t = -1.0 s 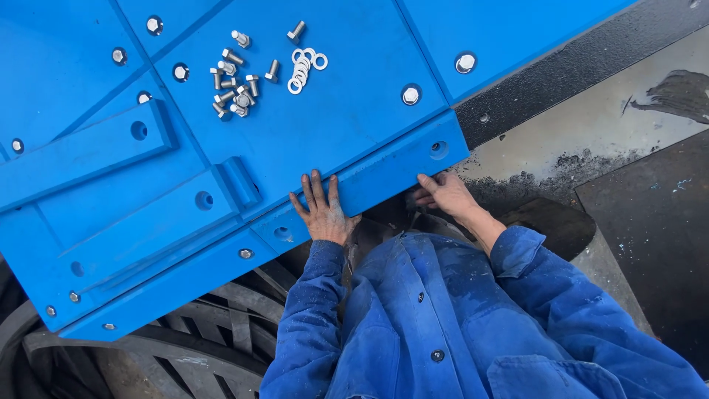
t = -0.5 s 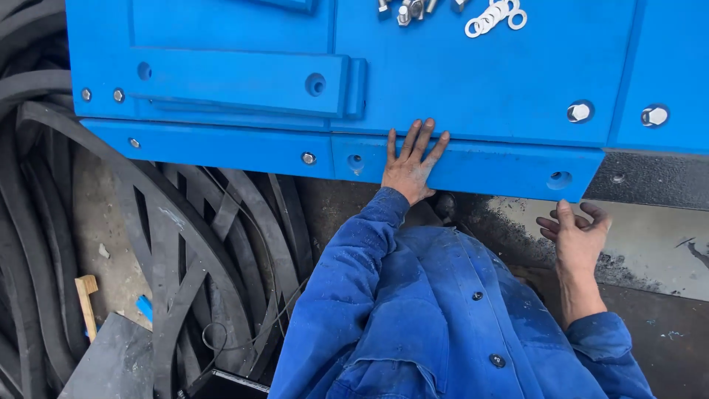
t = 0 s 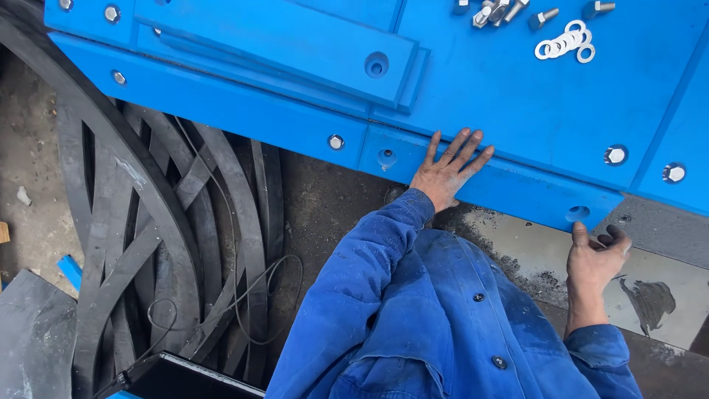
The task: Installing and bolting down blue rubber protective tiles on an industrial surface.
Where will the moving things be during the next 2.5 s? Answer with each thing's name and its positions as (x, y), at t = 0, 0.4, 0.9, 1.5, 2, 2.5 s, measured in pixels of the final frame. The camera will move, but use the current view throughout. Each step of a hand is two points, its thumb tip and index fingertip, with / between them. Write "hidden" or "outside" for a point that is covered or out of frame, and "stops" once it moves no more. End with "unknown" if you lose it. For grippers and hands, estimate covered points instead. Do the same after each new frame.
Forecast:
silver flat washer: (545, 50) (545, 50) (554, 47) (580, 220) (579, 214) (578, 208)
right hand: (574, 228)/(601, 229) (545, 113)/(558, 102) (543, 50)/(548, 52) (590, 225)/(583, 224) (583, 209)/(590, 218) (533, 45)/(541, 25)

